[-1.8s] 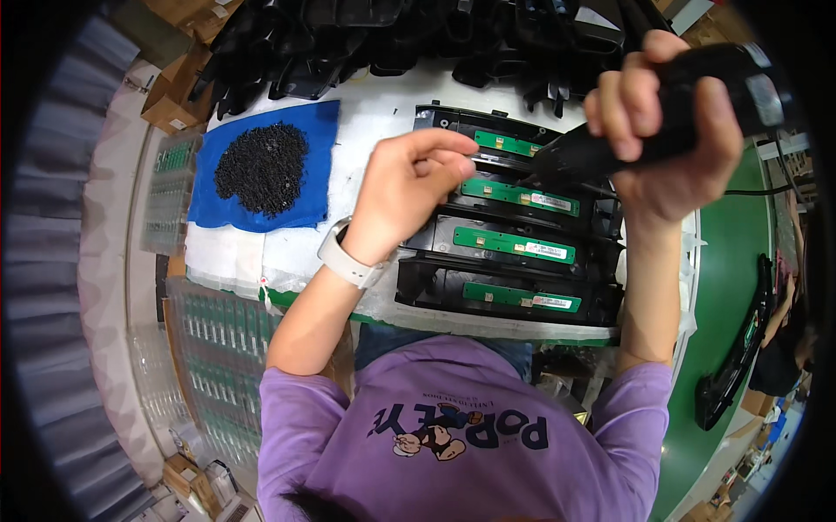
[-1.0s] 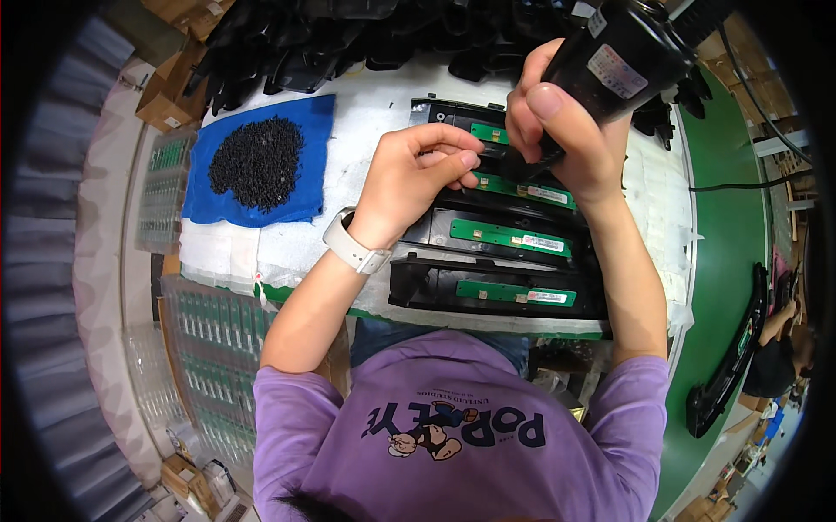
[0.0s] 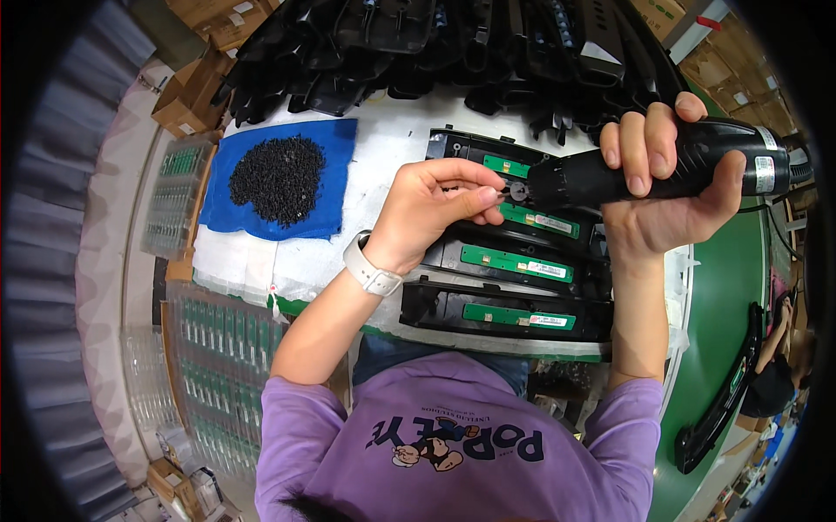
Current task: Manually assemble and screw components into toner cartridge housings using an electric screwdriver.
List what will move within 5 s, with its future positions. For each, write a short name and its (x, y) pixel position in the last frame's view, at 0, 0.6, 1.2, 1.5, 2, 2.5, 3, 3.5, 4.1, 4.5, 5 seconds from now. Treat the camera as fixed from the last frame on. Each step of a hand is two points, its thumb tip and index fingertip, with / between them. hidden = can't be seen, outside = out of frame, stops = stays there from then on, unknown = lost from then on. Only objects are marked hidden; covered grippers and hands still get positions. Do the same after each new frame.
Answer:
black electric screwdriver: (653, 166) (568, 115) (543, 110) (545, 110) (650, 157) (660, 142) (671, 144) (708, 193) (689, 184) (682, 182) (686, 197)
left hand: (492, 194)/(499, 183) (422, 139)/(442, 130) (417, 130)/(435, 136) (444, 141)/(451, 145) (492, 188)/(494, 186) (464, 193)/(465, 189) (451, 180)/(460, 176) (452, 152)/(468, 158) (469, 169)/(480, 186) (468, 169)/(476, 184) (480, 184)/(483, 190)
right hand: (749, 166)/(690, 92) (531, 110)/(510, 98) (458, 144)/(473, 125) (478, 132)/(478, 108) (752, 169)/(695, 100) (676, 111)/(627, 86) (704, 103)/(652, 98) (703, 182)/(668, 146) (681, 174)/(654, 147) (663, 173)/(648, 159) (666, 194)/(646, 164)

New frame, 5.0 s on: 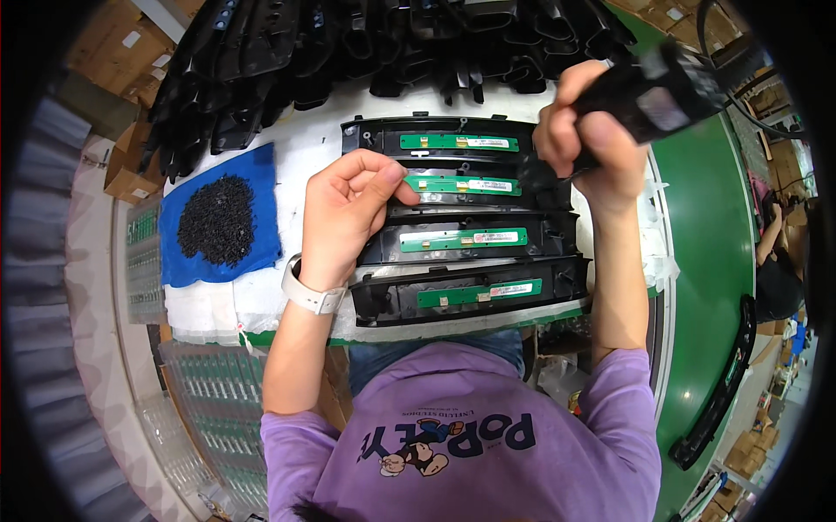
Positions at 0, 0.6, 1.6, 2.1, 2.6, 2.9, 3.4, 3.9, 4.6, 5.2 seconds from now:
black electric screwdriver: (619, 111) (616, 166) (590, 139) (575, 146) (587, 177) (546, 193) (592, 166) (588, 175) (590, 170) (563, 156)
left hand: (395, 168)/(400, 173) (442, 208)/(439, 205) (440, 281)/(446, 246) (439, 283)/(442, 257) (426, 178)/(440, 194) (374, 150)/(421, 149) (436, 200)/(445, 207) (437, 210)/(442, 207) (441, 211)/(448, 214) (418, 219)/(414, 183)
right hand: (591, 114)/(563, 89) (736, 192)/(670, 107) (601, 158)/(530, 112) (513, 173)/(512, 152) (724, 194)/(639, 95) (713, 272)/(627, 114) (745, 195)/(683, 97) (736, 195)/(671, 107) (735, 185)/(678, 107) (668, 85)/(565, 48)

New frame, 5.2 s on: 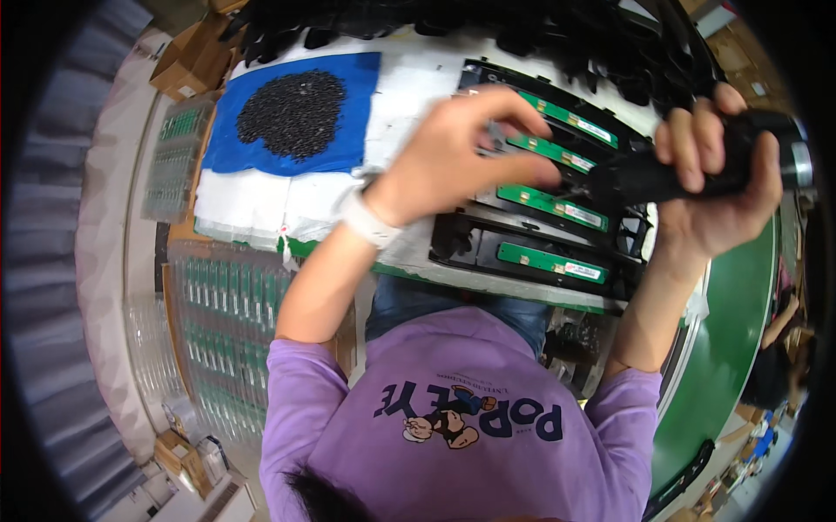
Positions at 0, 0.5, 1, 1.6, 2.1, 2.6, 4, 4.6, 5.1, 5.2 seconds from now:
black electric screwdriver: (692, 163) (679, 146) (671, 129) (674, 128) (670, 127) (665, 120) (687, 210) (671, 236) (669, 161) (654, 146)
left hand: (538, 170)/(543, 136) (306, 102)/(292, 105) (306, 84)/(297, 87) (310, 80)/(312, 85) unknown
right hand: (773, 149)/(722, 89) (679, 144)/(632, 91) (657, 120)/(624, 89) (654, 121)/(618, 85) (657, 122)/(617, 83) (607, 118)/(601, 111) (790, 293)/(780, 182) (760, 349)/(768, 214) (752, 187)/(665, 90) (696, 153)/(609, 74)

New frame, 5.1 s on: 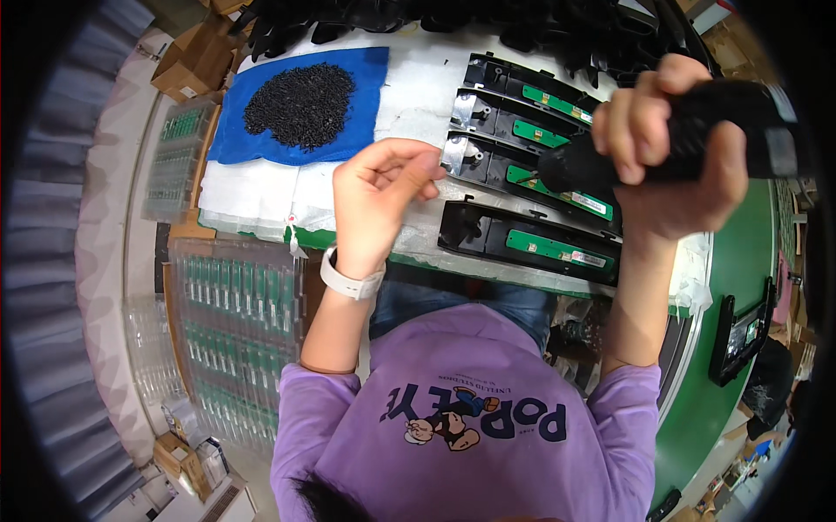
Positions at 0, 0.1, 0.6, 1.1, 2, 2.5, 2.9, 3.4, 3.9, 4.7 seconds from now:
black electric screwdriver: (673, 137) (658, 124) (627, 101) (607, 81) (678, 210) (685, 222) (727, 214) (722, 197) (718, 200) (695, 282)
left hand: (435, 162)/(437, 152) (422, 152)/(425, 150) (428, 157)/(434, 157) (397, 143)/(410, 147) (500, 208)/(504, 199) (526, 229)/(523, 210) (499, 198)/(509, 189) (493, 166)/(504, 159) (501, 176)/(506, 167) (549, 275)/(560, 255)
right hand: (749, 158)/(665, 72) (696, 129)/(614, 60) (617, 108)/(569, 68) (528, 89)/(536, 90) (781, 273)/(761, 178) (781, 270)/(759, 194) (765, 227)/(729, 161) (727, 190)/(704, 169) (716, 202)/(694, 157) (768, 330)/(755, 259)

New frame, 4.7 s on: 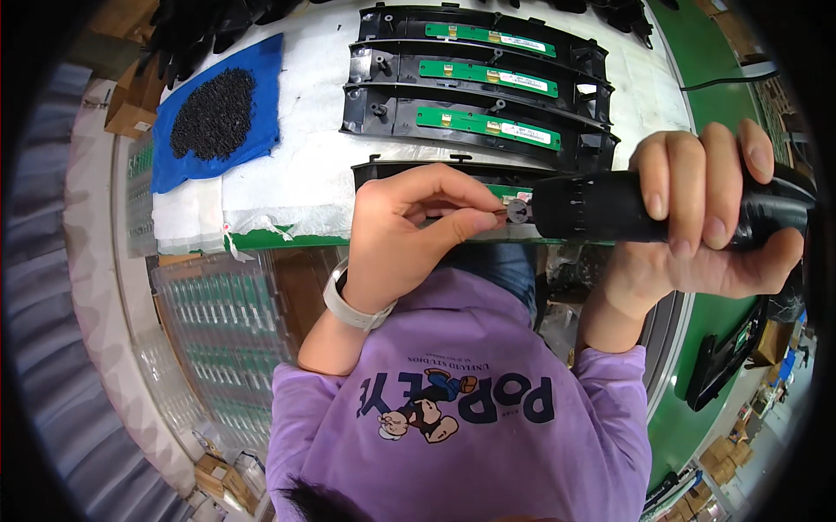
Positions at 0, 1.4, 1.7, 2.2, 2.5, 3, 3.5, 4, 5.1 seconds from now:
black electric screwdriver: (673, 209) (653, 229) (696, 328) (679, 288) (671, 266) (686, 104) (634, 83) (630, 94) (616, 162)
left hand: (484, 226)/(492, 200) (497, 232)/(498, 205) (339, 154)/(327, 133) (211, 109)/(207, 114) (226, 90)/(234, 89) (413, 49)/(432, 54) (427, 69)/(448, 84) (432, 82)/(457, 91) (440, 96)/(451, 109)
right hand: (790, 277)/(759, 167) (691, 361)/(665, 186) (682, 392)/(721, 338) (694, 371)/(689, 257) (704, 358)/(689, 231) unknown

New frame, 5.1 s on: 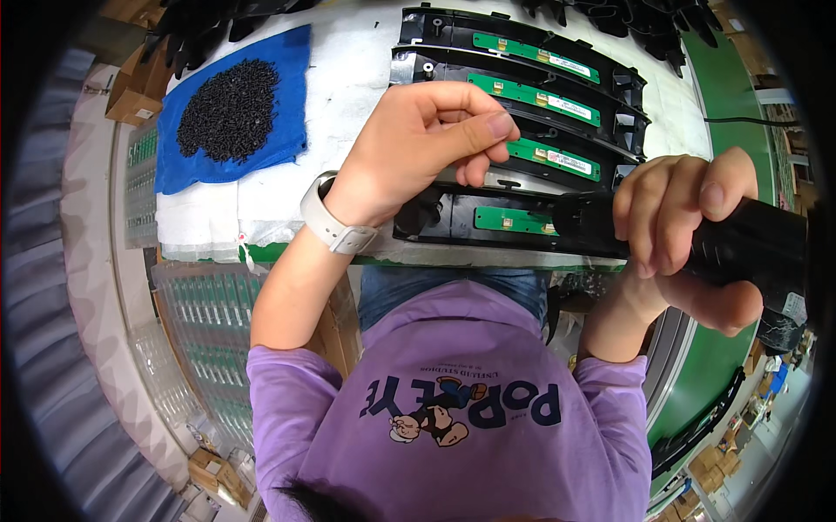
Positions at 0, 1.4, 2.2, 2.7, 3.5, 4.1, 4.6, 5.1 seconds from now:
black electric screwdriver: (686, 238) (674, 232) (668, 235) (687, 213) (699, 175) (669, 214) (603, 279) (604, 264)
left hand: (506, 120)/(510, 134) (516, 142)/(530, 137) (520, 144)/(534, 141) (519, 138)/(531, 131) (513, 146)/(525, 136) (506, 112)/(523, 125) (521, 126)/(537, 140) (509, 117)/(523, 123)
right hand: (744, 369)/(723, 200) (762, 288)/(689, 133) (721, 277)/(663, 155) (737, 259)/(664, 143) (807, 265)/(785, 155) (796, 292)/(757, 155) (641, 419)/(614, 223) (647, 381)/(600, 201)

